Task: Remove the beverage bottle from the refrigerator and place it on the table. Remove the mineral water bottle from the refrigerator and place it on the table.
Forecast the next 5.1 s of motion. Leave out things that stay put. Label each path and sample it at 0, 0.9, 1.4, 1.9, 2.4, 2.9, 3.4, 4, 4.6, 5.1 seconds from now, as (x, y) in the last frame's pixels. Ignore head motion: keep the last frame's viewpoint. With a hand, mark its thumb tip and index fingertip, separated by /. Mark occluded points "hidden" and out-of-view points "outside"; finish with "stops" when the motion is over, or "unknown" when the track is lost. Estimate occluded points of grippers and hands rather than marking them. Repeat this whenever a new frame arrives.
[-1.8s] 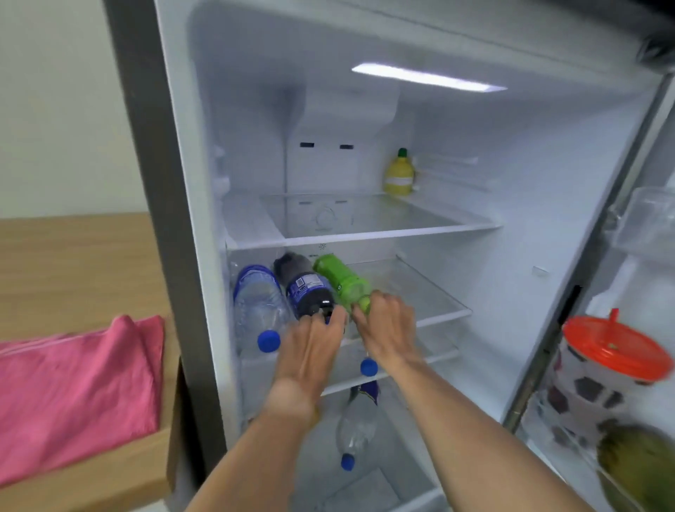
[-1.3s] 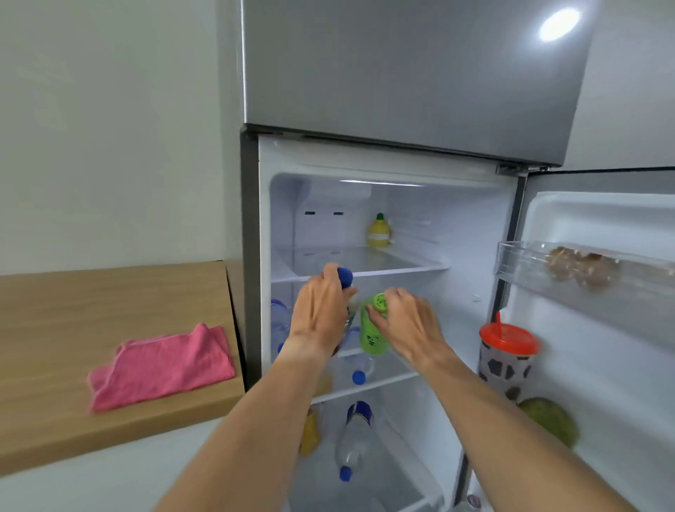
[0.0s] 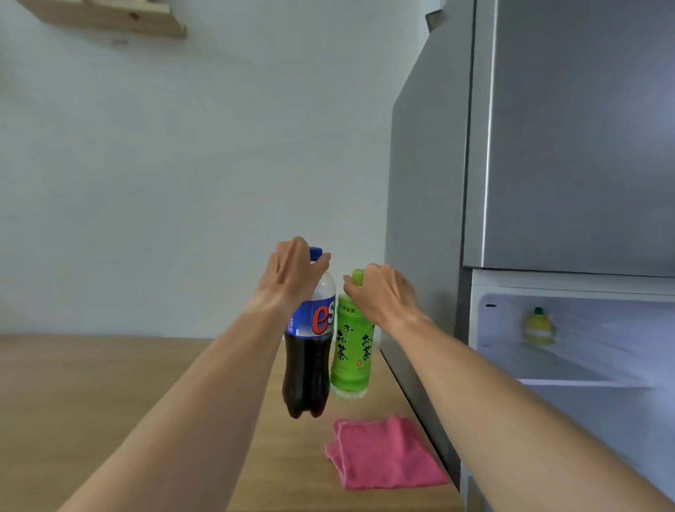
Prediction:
cola bottle with blue label: (309, 338) (293, 348) stops
green tea bottle: (352, 340) (329, 356) stops
large clear water bottle with blue label: (485, 417) (485, 417) (485, 417) (485, 417) (485, 417) (468, 426) (507, 421) (546, 434) (545, 401) (297, 373)
left hand: (323, 249)/(310, 264) (307, 273)/(282, 251) (366, 299)/(343, 272) (554, 403)/(547, 387) (495, 470)/(477, 434) (471, 477)/(469, 443) (527, 433)/(520, 419) (530, 334)/(509, 339) (534, 252)/(501, 272) (317, 231)/(298, 247)
right hand: (349, 272)/(366, 290) (319, 299)/(343, 284) (388, 319)/(404, 303) (604, 431)/(626, 398) (552, 468)/(566, 451) (527, 483)/(544, 458) (579, 472)/(602, 442) (601, 443)/(627, 405) (546, 368)/(579, 323) (380, 347)/(406, 298)

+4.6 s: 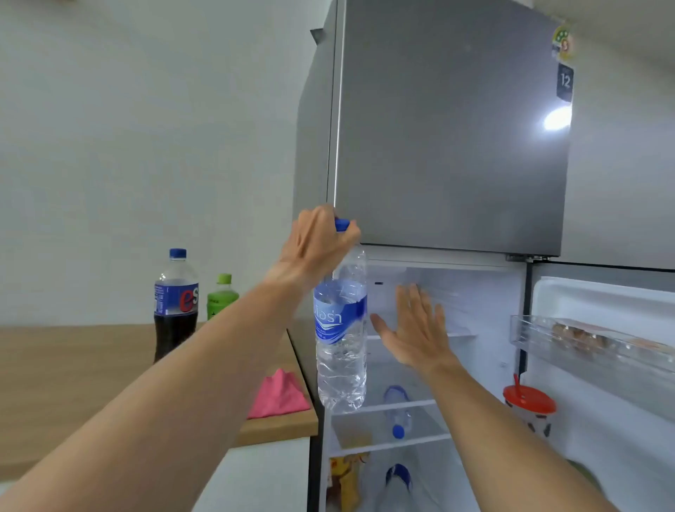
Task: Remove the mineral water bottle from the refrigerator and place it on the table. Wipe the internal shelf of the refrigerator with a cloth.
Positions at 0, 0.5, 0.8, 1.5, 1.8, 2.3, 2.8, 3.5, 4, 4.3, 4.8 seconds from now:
large clear water bottle with blue label: (341, 322) (159, 317) (121, 328) (147, 327) (147, 327) (147, 327) hidden hidden hidden hidden hidden
pink cloth: (276, 395) (276, 395) (276, 395) (260, 392) (265, 397) (358, 425) (441, 413) (432, 377) (401, 369) (395, 374) (421, 385)
left hand: (347, 225)/(329, 240) (185, 205)/(170, 218) (147, 224)/(129, 235) (172, 235)/(156, 221) (170, 262)/(140, 225) (307, 357)/(291, 321) (384, 395)/(370, 372) (356, 382)/(344, 378) (356, 378)/(346, 370) (357, 378)/(346, 371) (344, 378)/(331, 374)
right hand: (374, 313)/(401, 282) (249, 303)/(277, 266) (229, 357)/(262, 323) (217, 397)/(241, 376) (240, 395)/(250, 379) (353, 431)/(344, 410) (427, 419)/(425, 403) (427, 370)/(430, 369) (396, 365)/(397, 363) (381, 370)/(382, 363) (409, 389)/(404, 372)

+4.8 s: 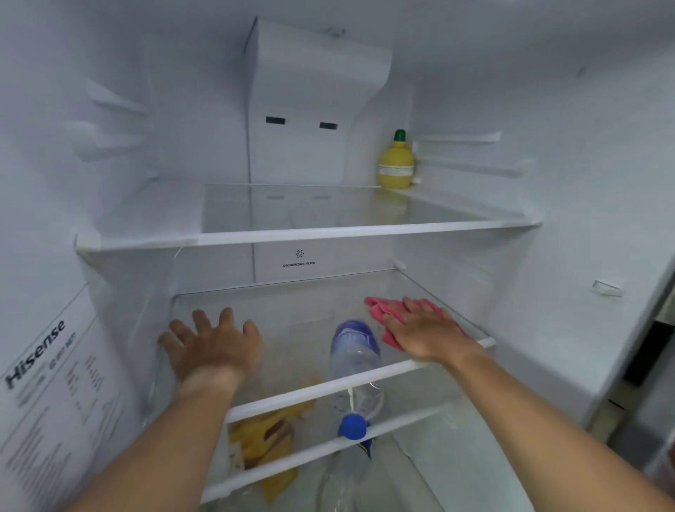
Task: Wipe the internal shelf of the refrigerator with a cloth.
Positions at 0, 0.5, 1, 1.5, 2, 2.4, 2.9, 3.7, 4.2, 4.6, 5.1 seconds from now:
pink cloth: (401, 317) (296, 297) (368, 278) (388, 292) (300, 323) (420, 318) (274, 305) (374, 279) (408, 320) (284, 348) (382, 320)
left hand: (246, 321)/(226, 310) (247, 318)/(224, 301) (249, 319)/(224, 302) (248, 322)/(222, 307) (236, 331)/(217, 321) (235, 331)/(216, 318) (234, 328)/(217, 311) (237, 328)/(220, 314) (237, 333)/(217, 319) (214, 389)/(193, 372) (225, 376)/(189, 353)
right hand: (380, 328)/(372, 296) (271, 304)/(275, 285) (357, 284)/(355, 265) (382, 300)/(373, 279) (280, 335)/(274, 306) (409, 325)/(398, 298) (257, 313)/(261, 290) (372, 284)/(367, 267) (391, 327)/(388, 299) (254, 357)/(255, 321) (366, 328)/(359, 300)

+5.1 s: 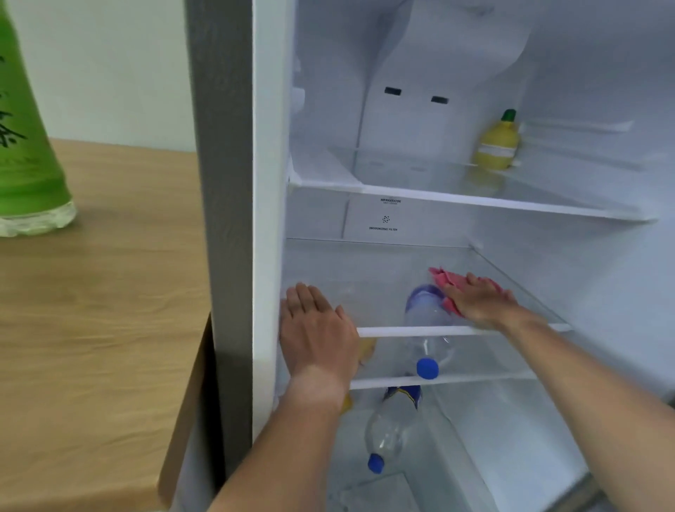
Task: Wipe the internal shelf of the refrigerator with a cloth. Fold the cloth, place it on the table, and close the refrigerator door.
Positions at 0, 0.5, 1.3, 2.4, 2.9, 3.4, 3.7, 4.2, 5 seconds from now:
pink cloth: (462, 289) (302, 261) (446, 326) outside hidden hidden outside outside hidden
left hand: (335, 305)/(305, 282) (333, 309)/(303, 290) (340, 335)/(315, 301) (422, 396)/(431, 422) outside/(322, 80) outside outside outside outside/(20, 327)
right hand: (443, 295)/(438, 269) (291, 268)/(284, 248) (426, 327)/(423, 296) (522, 425)/(570, 399) (362, 305)/(438, 290) (152, 279)/(169, 232) (64, 273)/(84, 218) (127, 267)/(147, 215) (196, 506)/(289, 369)

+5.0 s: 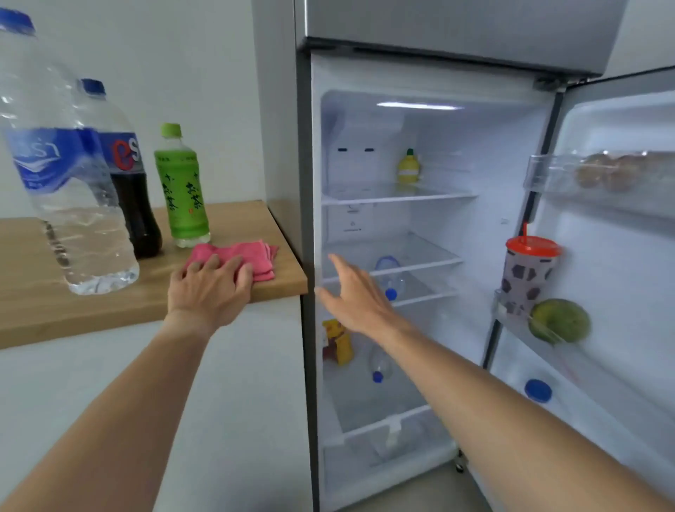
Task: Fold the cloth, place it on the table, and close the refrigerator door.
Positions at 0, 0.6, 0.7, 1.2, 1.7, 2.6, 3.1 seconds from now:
lower refrigerator door: (596, 296) outside outside outside outside (513, 315) (475, 299)
left hand: (245, 268)/(242, 261) (273, 278)/(256, 264) (281, 287)/(271, 268) (321, 295)/(314, 268) (315, 293)/(307, 269) (240, 284)/(228, 251) (235, 275)/(217, 244)
right hand: (317, 286)/(330, 257) (498, 339)/(543, 315) (494, 341)/(537, 315) (473, 343)/(509, 310) (418, 333)/(450, 300) (305, 271)/(331, 222) (268, 216)/(270, 145)

